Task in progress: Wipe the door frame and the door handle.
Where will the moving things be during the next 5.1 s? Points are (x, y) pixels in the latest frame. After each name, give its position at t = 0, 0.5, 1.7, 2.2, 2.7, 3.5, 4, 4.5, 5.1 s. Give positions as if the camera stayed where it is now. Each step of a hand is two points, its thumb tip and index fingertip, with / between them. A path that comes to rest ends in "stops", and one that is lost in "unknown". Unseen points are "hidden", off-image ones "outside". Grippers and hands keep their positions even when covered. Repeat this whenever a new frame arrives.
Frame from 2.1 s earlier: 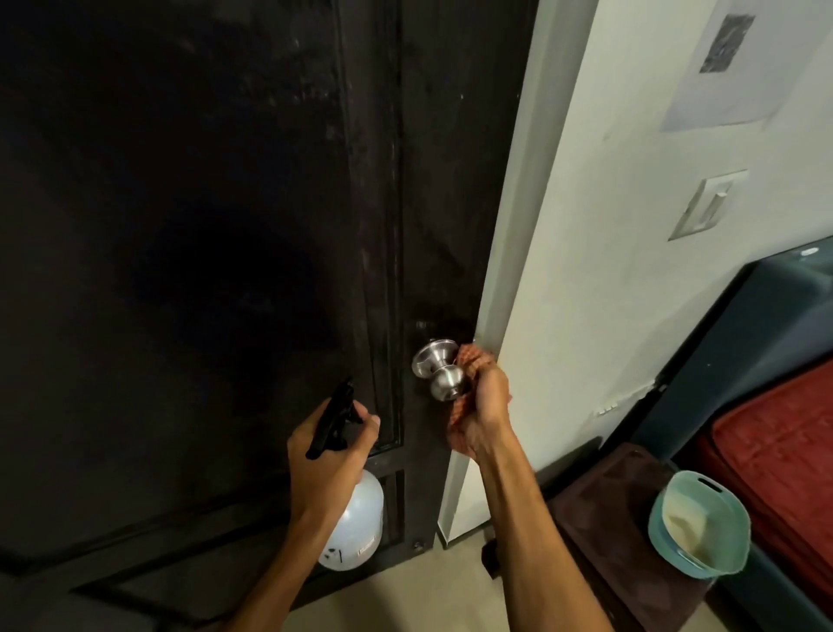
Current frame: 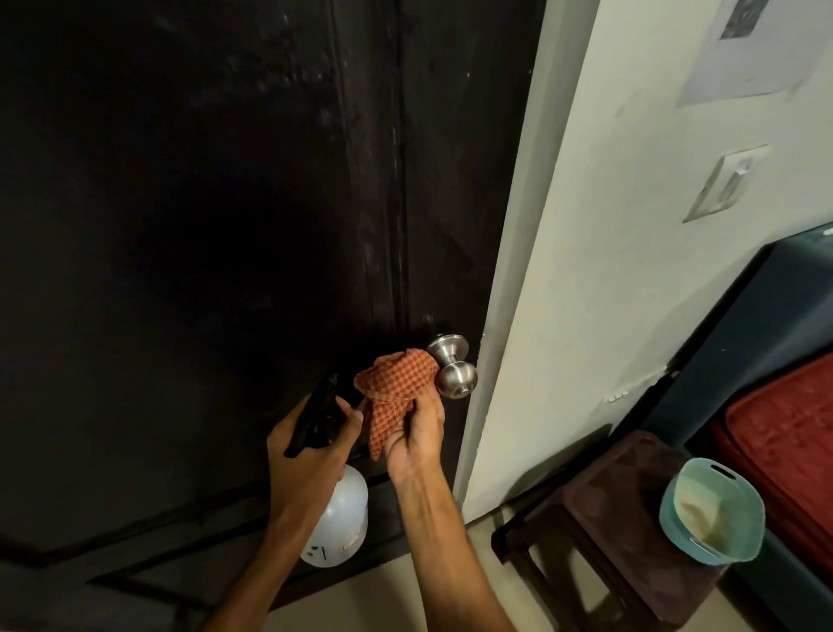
white spray bottle with black trigger: (335, 498) (343, 502) (356, 504) (370, 504) (384, 520) (363, 537) (336, 576) outside outside
red checkered cloth: (393, 388) (473, 352) (500, 377) (494, 394) (465, 366) (466, 433) (468, 412) (435, 440) (444, 558)
left hand: (360, 416)/(350, 411) (365, 418)/(361, 414) (377, 418)/(373, 417) (390, 419)/(387, 418) (397, 428)/(392, 429) (366, 438)/(363, 440) (352, 461)/(342, 459) (354, 510)/(349, 514) (314, 568)/(323, 566)
right hand: (398, 372)/(396, 365) (465, 357)/(451, 345) (459, 386)/(466, 364) (483, 393)/(486, 370) (450, 392)/(431, 378) (511, 399)/(503, 388) (440, 449)/(421, 425) (474, 404)/(468, 382) (435, 486)/(422, 468)

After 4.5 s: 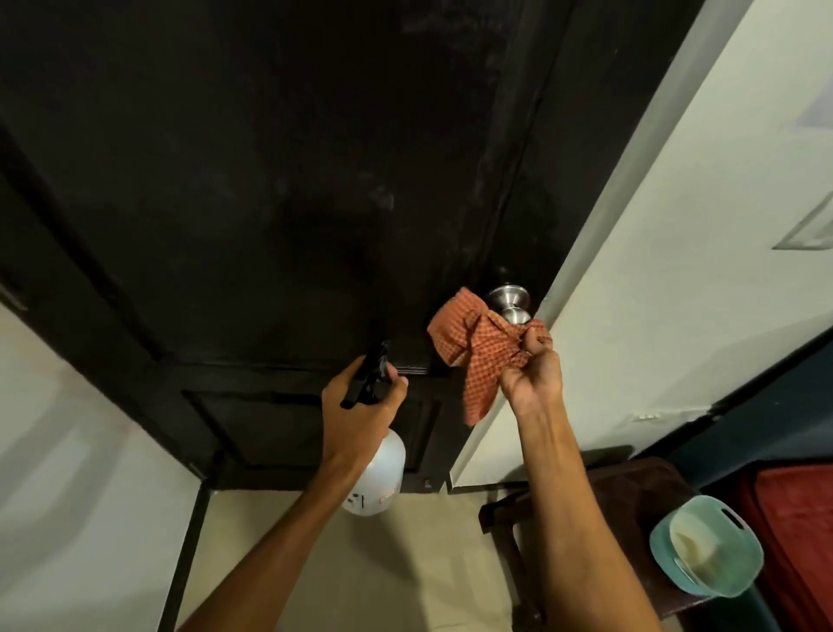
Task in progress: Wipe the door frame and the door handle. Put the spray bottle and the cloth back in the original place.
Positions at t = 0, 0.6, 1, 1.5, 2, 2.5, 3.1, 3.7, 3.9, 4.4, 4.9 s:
white spray bottle with black trigger: (376, 455) (370, 490) (268, 580) outside outside outside outside stops
red checkered cloth: (479, 344) (444, 435) (325, 534) outside outside outside (233, 621) stops
dark wooden door with silver knob: (332, 228) (332, 228) (332, 228) (332, 228) (332, 228) (332, 228) (332, 228) (332, 228) (332, 228) (299, 198) (320, 196)
left hand: (401, 377)/(397, 377) (359, 409)/(365, 412) (260, 522)/(259, 511) outside outside outside (127, 624)/(67, 589) (295, 414)/(267, 348) (404, 394)/(388, 343) (532, 298)/(497, 306) (515, 275)/(504, 283)
right hand: (514, 338)/(514, 319) (460, 397)/(452, 382) (328, 513)/(312, 499) (224, 612)/(207, 610) outside/(202, 627) outside (191, 581)/(167, 568) (386, 400)/(374, 354) (480, 380)/(477, 341) (561, 314)/(557, 296) (532, 324)/(526, 299)

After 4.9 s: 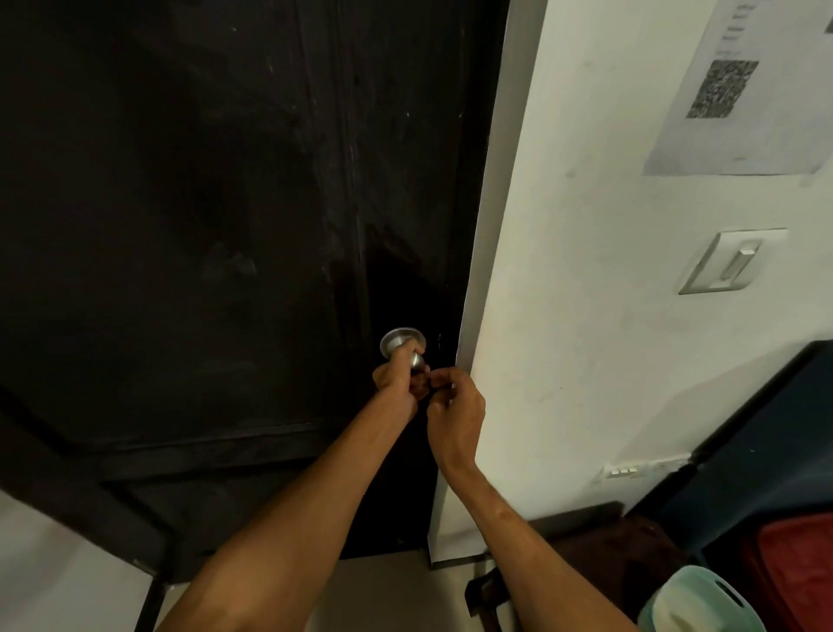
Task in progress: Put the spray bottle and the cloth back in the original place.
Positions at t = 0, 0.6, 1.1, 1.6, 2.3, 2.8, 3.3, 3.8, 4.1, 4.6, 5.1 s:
red checkered cloth: outside outside outside outside outside outside outside outside outside outside (290, 616)
dark wooden door with silver knob: (234, 280) (228, 282) (230, 287) (190, 296) stops
left hand: (425, 351)/(419, 359) (422, 345)/(412, 356) (416, 343)/(410, 360) (313, 361)/(307, 376) (21, 614)/outside outside outside outside outside outside outside/(182, 627)
right hand: (442, 406)/(431, 379) (433, 390)/(427, 364) (454, 399)/(446, 372) (395, 397)/(386, 368) (175, 532)/(153, 506) outside outside outside outside outside/(119, 627) outside/(300, 592)

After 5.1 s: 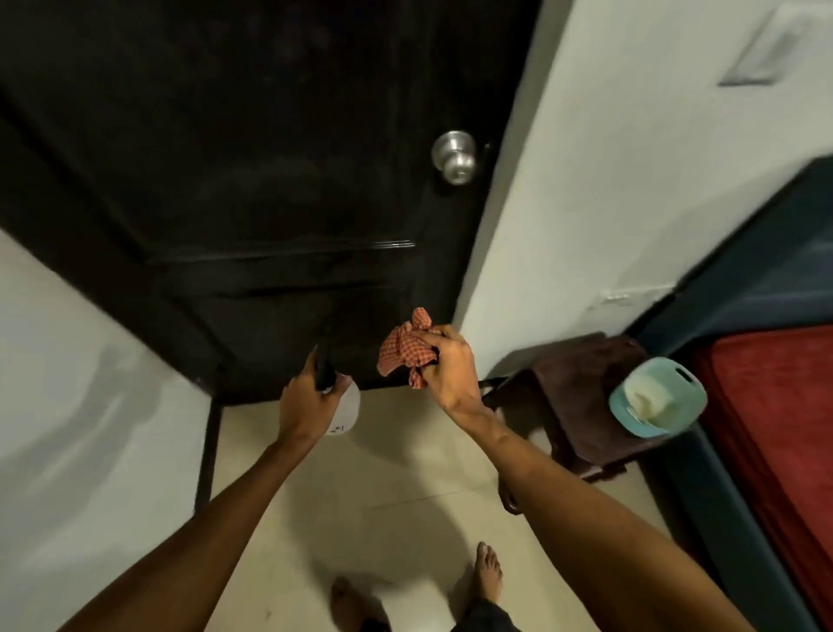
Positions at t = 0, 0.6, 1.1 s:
white spray bottle with black trigger: (336, 397) (640, 377) (649, 372)
red checkered cloth: (407, 348) (689, 400) (688, 408)
left hand: (350, 378)/(324, 352) (635, 377)/(626, 349) (648, 378)/(637, 371)
right hand: (428, 366)/(414, 334) (710, 423)/(713, 390) (680, 420)/(694, 403)

